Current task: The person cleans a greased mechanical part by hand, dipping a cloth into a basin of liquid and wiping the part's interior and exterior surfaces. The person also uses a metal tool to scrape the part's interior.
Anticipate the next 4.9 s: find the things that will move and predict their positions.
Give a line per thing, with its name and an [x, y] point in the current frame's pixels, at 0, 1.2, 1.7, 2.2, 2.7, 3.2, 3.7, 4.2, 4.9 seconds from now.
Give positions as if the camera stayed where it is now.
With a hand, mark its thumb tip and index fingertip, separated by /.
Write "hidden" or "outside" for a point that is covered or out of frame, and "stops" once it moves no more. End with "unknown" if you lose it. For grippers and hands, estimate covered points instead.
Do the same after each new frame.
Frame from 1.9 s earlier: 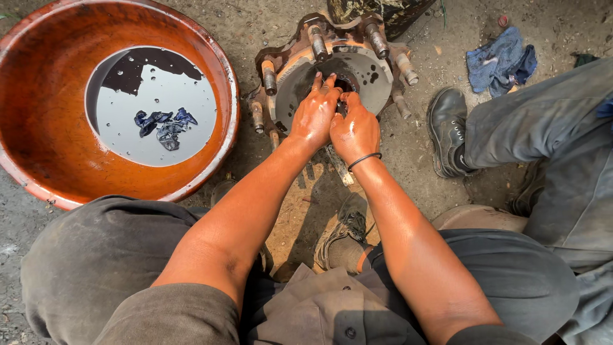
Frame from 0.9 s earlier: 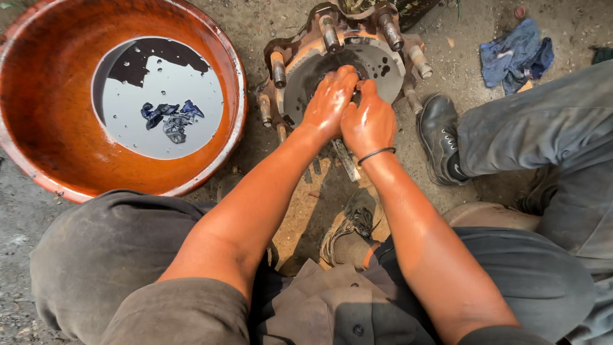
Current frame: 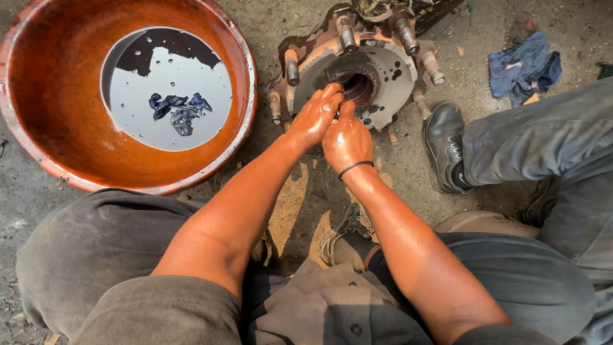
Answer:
metal screwdriver with dark handle: [338, 110] [315, 135] [317, 134] [321, 133] [328, 124] [328, 123] [335, 118] [314, 143] [315, 143]
left hand: [337, 121]/[340, 102] [324, 102]/[317, 105] [327, 95]/[321, 100] [333, 95]/[328, 108] [336, 89]/[341, 99] [331, 88]/[331, 108] [342, 80]/[340, 99] [320, 106]/[317, 122] [323, 103]/[322, 119]
right hand: [333, 122]/[346, 113] [314, 136]/[313, 138] [319, 133]/[317, 134] [319, 133]/[317, 136] [331, 118]/[323, 128] [323, 128]/[320, 135] [326, 122]/[321, 129] [317, 141]/[312, 147] [314, 138]/[310, 145]

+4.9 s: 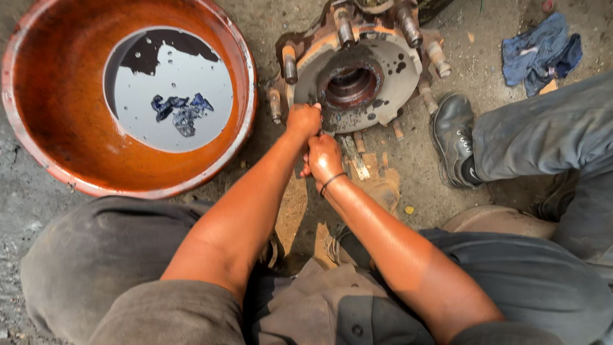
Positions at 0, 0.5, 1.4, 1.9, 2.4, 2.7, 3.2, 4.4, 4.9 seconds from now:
metal screwdriver with dark handle: [313, 137] [329, 113] [381, 74] [377, 47] [361, 51] [351, 56] [339, 59] [367, 80] [386, 85]
left hand: [319, 97]/[320, 112] [329, 75]/[329, 94] [343, 65]/[339, 75] [304, 25]/[288, 4] [300, 31]/[291, 14] [301, 32]/[293, 17] [300, 32]/[292, 18] stops
right hand: [312, 132]/[308, 139] [318, 120]/[316, 130] [376, 68]/[386, 66] [367, 44]/[373, 41] [346, 55]/[355, 48] [341, 58]/[350, 51] [334, 62]/[342, 53] [372, 88]/[383, 81] [387, 93]/[398, 91]

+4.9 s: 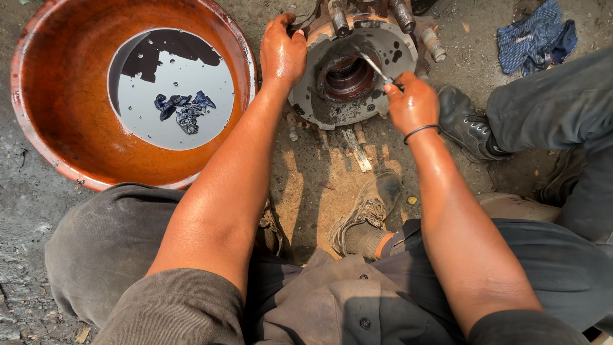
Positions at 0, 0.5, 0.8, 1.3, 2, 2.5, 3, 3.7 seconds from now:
metal screwdriver with dark handle: [384, 77] [402, 76] [390, 81] [391, 119] [401, 72] [401, 68] [394, 67] [401, 55]
left hand: [298, 30]/[290, 16] [299, 28]/[290, 14] [301, 29]/[291, 14] [302, 31]/[292, 14] [302, 29]/[292, 12] [303, 31]/[293, 14] [306, 30]/[294, 17] [310, 30]/[298, 14]
right hand: [386, 85]/[397, 82] [397, 99]/[402, 92] [391, 97]/[398, 88] [397, 122]/[404, 119] [409, 75]/[415, 74] [408, 71]/[414, 66] [400, 70]/[406, 69] [406, 54]/[417, 50]

